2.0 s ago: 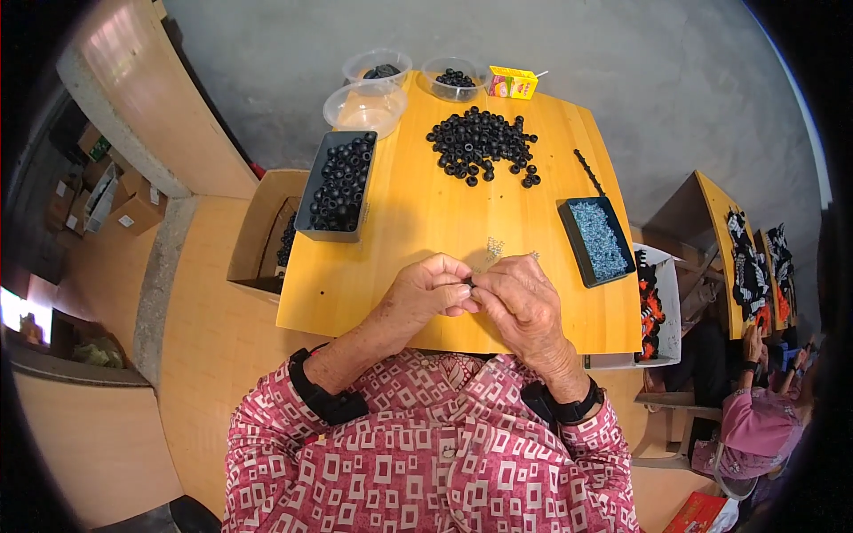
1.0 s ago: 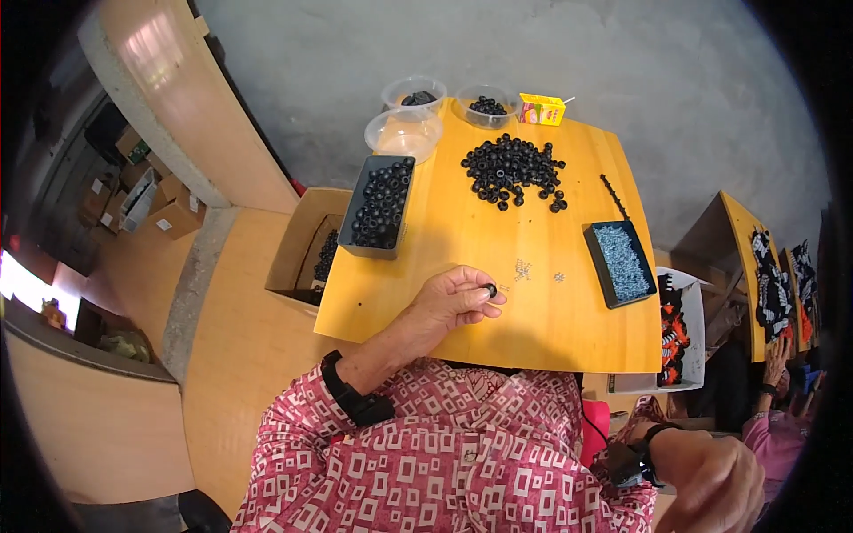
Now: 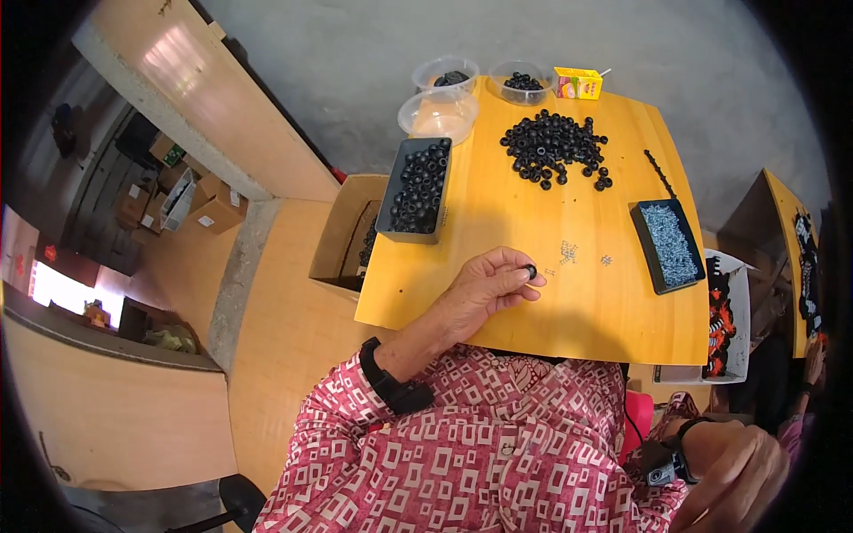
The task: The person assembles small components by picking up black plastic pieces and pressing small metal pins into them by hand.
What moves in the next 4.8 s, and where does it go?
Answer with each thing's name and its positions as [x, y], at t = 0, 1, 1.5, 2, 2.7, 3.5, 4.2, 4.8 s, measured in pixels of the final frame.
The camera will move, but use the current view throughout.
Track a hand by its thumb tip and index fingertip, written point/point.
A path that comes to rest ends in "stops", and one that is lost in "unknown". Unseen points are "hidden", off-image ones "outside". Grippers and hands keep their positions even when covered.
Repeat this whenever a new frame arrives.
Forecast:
left hand: [524, 273]/[528, 266] [520, 271]/[527, 262] [509, 268]/[513, 260] [506, 269]/[510, 260] [522, 274]/[531, 263] [516, 269]/[525, 259] stops

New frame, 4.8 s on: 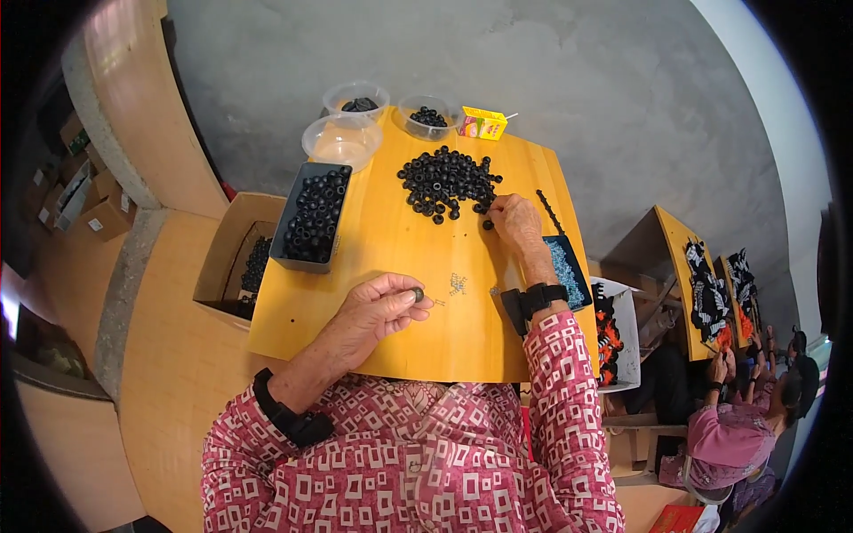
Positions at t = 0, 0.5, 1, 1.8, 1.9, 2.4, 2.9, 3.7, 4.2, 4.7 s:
small black plastic insert: hidden hidden hidden [495, 309] [494, 307] [494, 309] [490, 313] [445, 316] [438, 309] [438, 308]
left hand: [410, 295]/[418, 289] [409, 293]/[417, 288] [406, 294]/[413, 286] [403, 294]/[411, 285] [403, 292]/[410, 284] [406, 297]/[413, 288] [406, 295]/[415, 286] [426, 303]/[431, 293] stops
right hand: [492, 213]/[494, 209] [482, 213]/[485, 208] [478, 207]/[480, 205] [501, 314]/[494, 295] [505, 316]/[502, 294] [498, 317]/[501, 305] [495, 317]/[493, 305] [451, 323]/[452, 314] [440, 316]/[444, 303] [441, 318]/[443, 306]

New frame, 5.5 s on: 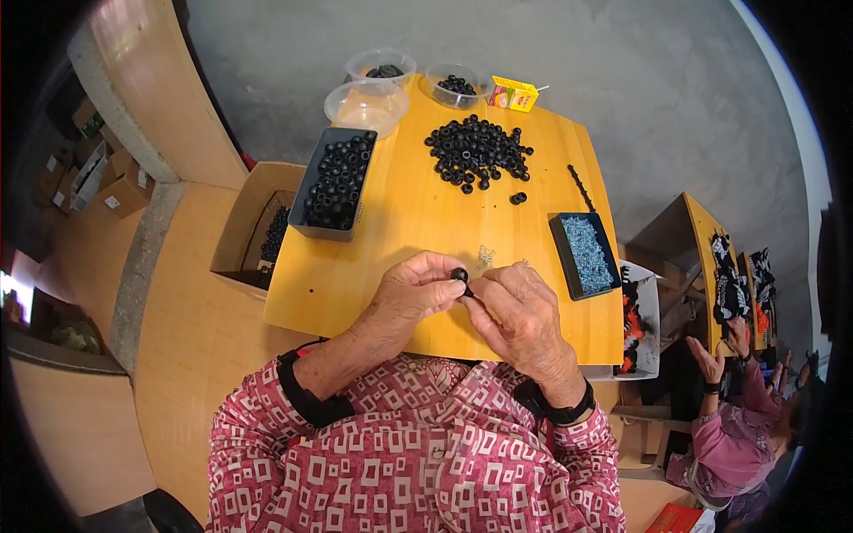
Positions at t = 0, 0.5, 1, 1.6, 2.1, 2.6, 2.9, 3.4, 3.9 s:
black plastic wheel-shaped ring: [458, 276] [466, 286] [474, 296] [475, 300] [472, 298] [470, 302] [471, 289] stops
small black plastic insert: [468, 292] [488, 292] [486, 298] [482, 302] hidden hidden hidden hidden hidden
left hand: [456, 285]/[458, 270] [461, 290]/[470, 284] [467, 298]/[478, 290] [467, 299]/[476, 294] [463, 293]/[472, 289] [463, 303]/[472, 300] [463, 291]/[470, 291] [461, 283]/[468, 286] [462, 294]/[469, 295]
right hand: [473, 304]/[479, 293] [493, 304]/[497, 290] [491, 308]/[494, 292] [491, 312]/[489, 297] [476, 311]/[483, 287] [472, 316]/[476, 293] [468, 309]/[483, 271] [462, 301]/[479, 273] [467, 301]/[478, 288]

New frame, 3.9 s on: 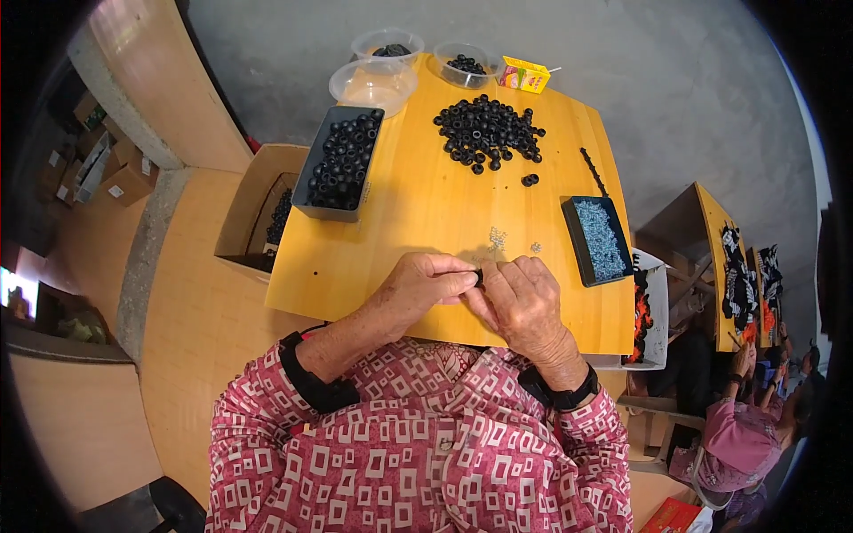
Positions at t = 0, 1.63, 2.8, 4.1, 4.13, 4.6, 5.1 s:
left hand: [472, 276]/[479, 278] [257, 169]/[257, 150] [75, 288]/[84, 265] unknown
right hand: [476, 285]/[489, 271] [485, 278]/[482, 257] [481, 274]/[479, 258] [471, 282]/[469, 266] [471, 283]/[469, 267] [472, 281]/[472, 266] [498, 266]/[498, 253]

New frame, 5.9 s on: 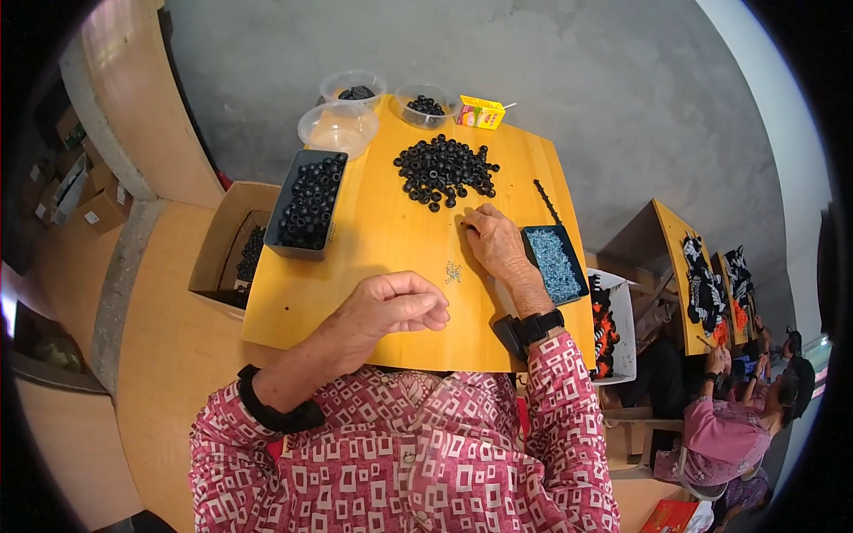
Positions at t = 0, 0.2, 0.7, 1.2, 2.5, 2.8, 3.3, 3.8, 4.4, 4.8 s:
black plastic wheel-shaped ring: [468, 225] [472, 221] [480, 226] [433, 299] [439, 321] [439, 312] stops
left hand: [430, 295]/[440, 304] [433, 297]/[443, 306] [427, 291]/[436, 299] [428, 291]/[433, 289] [429, 317]/[437, 294] [428, 309]/[433, 286] [427, 309]/[430, 281] [424, 311]/[428, 283] [425, 308]/[429, 285] [422, 306]/[430, 310]
right hand: [474, 228]/[470, 218] [484, 223]/[477, 206] [484, 230]/[481, 217] [435, 310]/[436, 287] [443, 330]/[435, 314] [437, 323]/[437, 303] [437, 326]/[440, 306] [439, 323]/[443, 313] stops

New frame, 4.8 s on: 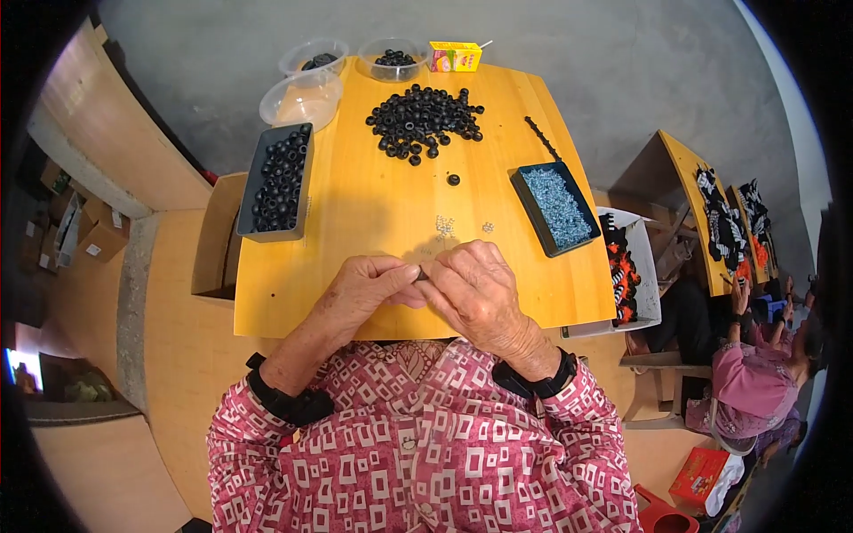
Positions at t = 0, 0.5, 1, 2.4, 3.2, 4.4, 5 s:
black plastic wheel-shaped ring: [421, 274] [418, 268] [410, 258] [407, 254] hidden [409, 257] [408, 256]
left hand: [412, 271]/[423, 274] [409, 264]/[421, 264] [402, 254]/[414, 254] [400, 250]/[413, 249] unknown
right hand: [428, 287]/[436, 276] [444, 271]/[441, 254] [484, 233]/[481, 222] [487, 223]/[485, 216] [481, 226]/[473, 213] [474, 240]/[471, 226] [480, 232]/[481, 214]

